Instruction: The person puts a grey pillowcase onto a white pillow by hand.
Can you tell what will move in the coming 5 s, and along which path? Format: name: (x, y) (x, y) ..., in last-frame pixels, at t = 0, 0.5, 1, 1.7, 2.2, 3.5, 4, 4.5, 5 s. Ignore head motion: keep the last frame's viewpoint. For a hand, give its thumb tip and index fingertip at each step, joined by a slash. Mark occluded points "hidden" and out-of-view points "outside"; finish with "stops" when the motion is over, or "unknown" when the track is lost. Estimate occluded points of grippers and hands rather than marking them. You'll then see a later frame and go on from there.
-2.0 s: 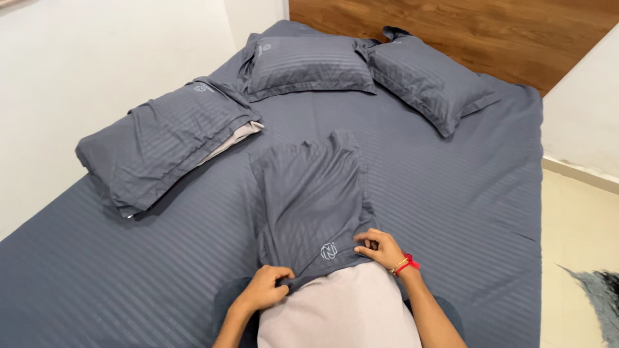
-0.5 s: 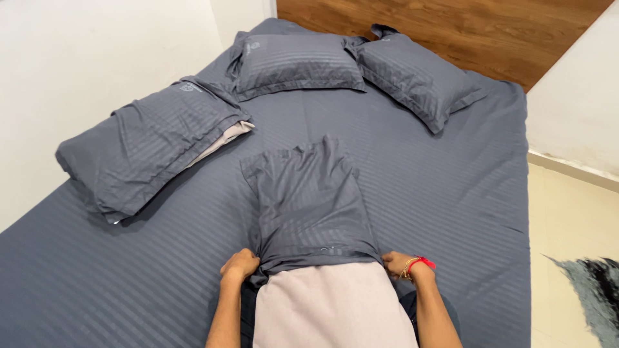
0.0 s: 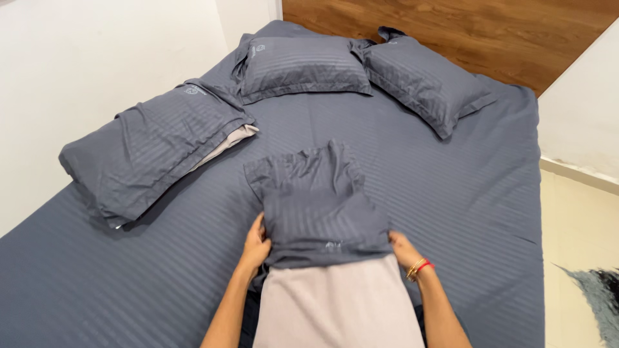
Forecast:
grey striped pillowcase: (319, 208) (319, 193) (320, 199) (321, 197) (321, 198) (320, 198) (323, 200) (323, 198) (317, 206)
white pillow: (335, 300) (332, 282) (334, 284) (332, 282) (331, 286) (336, 292) (340, 299) (339, 293) (331, 298)
left hand: (268, 243)/(265, 213) (281, 224)/(282, 209) (283, 237)/(282, 235) (274, 200)/(272, 199) (272, 223)/(270, 214) (289, 245)/(286, 237) (278, 252)/(272, 234) (289, 247)/(292, 238) (265, 267)/(266, 254)
right hand: (384, 238)/(372, 235) (375, 224)/(367, 218) (365, 222)/(364, 211) (351, 226)/(353, 217) (358, 231)/(361, 231) (379, 234)/(378, 229) (391, 246)/(390, 239) (376, 235)/(375, 220) (391, 254)/(394, 256)

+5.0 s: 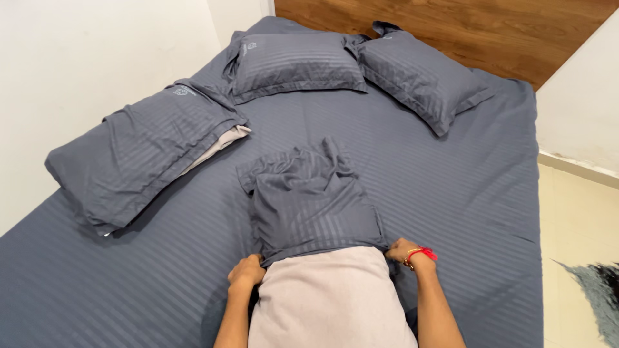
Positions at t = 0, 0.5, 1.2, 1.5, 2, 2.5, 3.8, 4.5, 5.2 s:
white pillow: (327, 298) (333, 309) (328, 310) (333, 306) (332, 305) (343, 300) (338, 305) (331, 306) (324, 305)
left hand: (259, 269)/(260, 254) (283, 284)/(287, 276) (286, 268)/(285, 269) (275, 240)/(276, 235) (273, 250)/(268, 247) (331, 205)/(328, 201) (327, 257)/(323, 254) (280, 243)/(273, 235) (280, 242)/(278, 241)
right hand: (387, 252)/(391, 254) (377, 257)/(365, 247) (367, 255)/(372, 257) (378, 230)/(383, 231) (378, 233)/(381, 234) (374, 225)/(377, 229) (370, 244)/(372, 242) (377, 245)/(378, 249) (346, 234)/(348, 232)

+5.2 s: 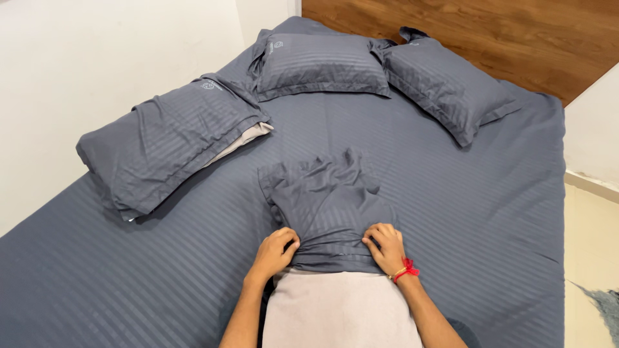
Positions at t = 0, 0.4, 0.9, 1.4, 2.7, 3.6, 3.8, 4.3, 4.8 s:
grey striped pillowcase: (329, 215) (325, 219) (328, 219) (331, 225) (337, 225) (334, 227) (331, 212) (333, 215) (333, 218)
white pillow: (339, 309) (340, 309) (340, 309) (341, 313) (341, 312) (347, 305) (344, 294) (338, 298) (330, 309)
left hand: (298, 243)/(295, 242) (304, 251)/(303, 250) (308, 260)/(306, 258) (315, 243)/(313, 239) (282, 237)/(278, 238) (349, 199)/(344, 192) (336, 170)/(329, 167) (323, 192)/(318, 181) (284, 229)/(285, 216)
right hand: (364, 239)/(366, 237) (369, 243)/(371, 243) (354, 247)/(359, 230) (351, 254)/(354, 254) (397, 232)/(400, 235) (389, 229)/(390, 235) (390, 237)/(390, 244) (384, 244)/(388, 233) (354, 262)/(350, 257)

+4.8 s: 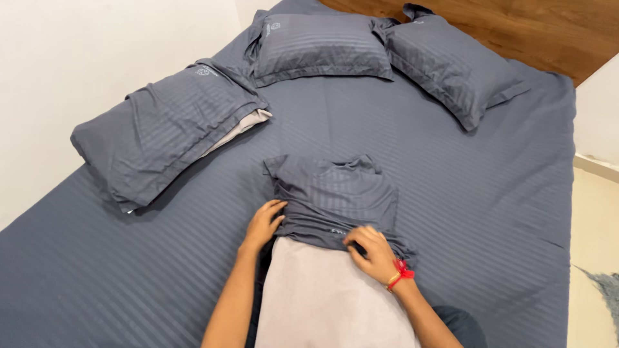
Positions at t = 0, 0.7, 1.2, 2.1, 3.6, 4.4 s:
grey striped pillowcase: (334, 205) (333, 204) (339, 206) (333, 211) (326, 215) (327, 212)
left hand: (284, 215)/(285, 202) (284, 218)/(285, 201) (282, 223)/(282, 214) (282, 214)/(281, 208) (277, 217)/(280, 214) (304, 221)/(303, 218)
right hand: (353, 250)/(349, 244) (300, 233)/(303, 233) (312, 217)/(312, 220) (288, 251)/(290, 234) (296, 245)/(299, 243) (335, 228)/(336, 219)

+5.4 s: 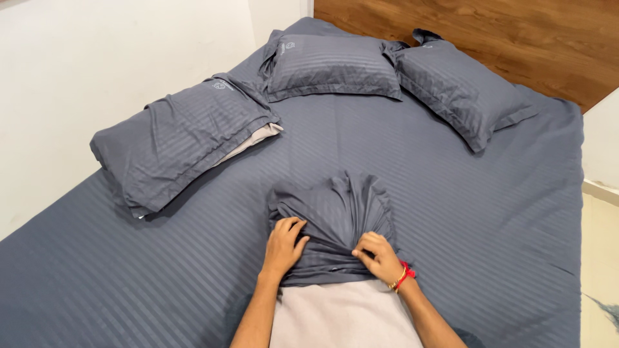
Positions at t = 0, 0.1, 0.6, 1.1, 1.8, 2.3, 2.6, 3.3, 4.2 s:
grey striped pillowcase: (333, 230) (330, 230) (332, 232) (333, 234) (328, 232) (342, 225) (348, 228) (349, 236) (346, 237)
white pillow: (340, 314) (338, 315) (340, 316) (344, 313) (347, 309) (360, 307) (344, 309) (340, 329) (342, 328)
left hand: (307, 238)/(304, 226) (304, 232)/(302, 225) (287, 234)/(288, 227) (294, 231)/(286, 230) (344, 185)/(341, 184) (356, 180)/(352, 179) (333, 216)/(328, 207) (296, 255)/(295, 253) (297, 215)/(300, 221)
right hand: (353, 251)/(359, 252) (353, 250)/(358, 251) (357, 245)/(363, 248) (380, 228)/(383, 225) (387, 232)/(388, 237) (404, 272)/(400, 269) (380, 262)/(380, 253) (334, 266)/(335, 266) (287, 277)/(296, 265)

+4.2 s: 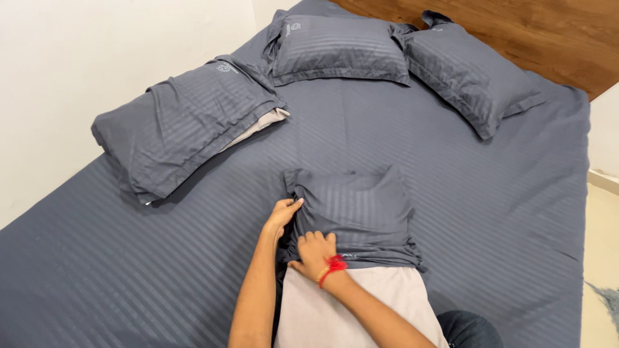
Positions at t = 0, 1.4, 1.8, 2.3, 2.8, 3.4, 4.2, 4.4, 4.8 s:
left hand: (303, 199)/(305, 205) (290, 232)/(285, 237) (296, 218)/(300, 213) (300, 221)/(299, 217) (324, 234)/(322, 233) (329, 231)/(323, 231) (326, 226)/(323, 223) (325, 224)/(320, 223) (316, 224)/(309, 221)
right hand: (295, 259)/(304, 248) (331, 232)/(333, 232) (329, 236)/(331, 235) (330, 242)/(333, 242) (378, 244)/(382, 246) (389, 254)/(394, 256) (399, 241)/(404, 243) (402, 249)/(409, 257) (384, 250)/(386, 241)

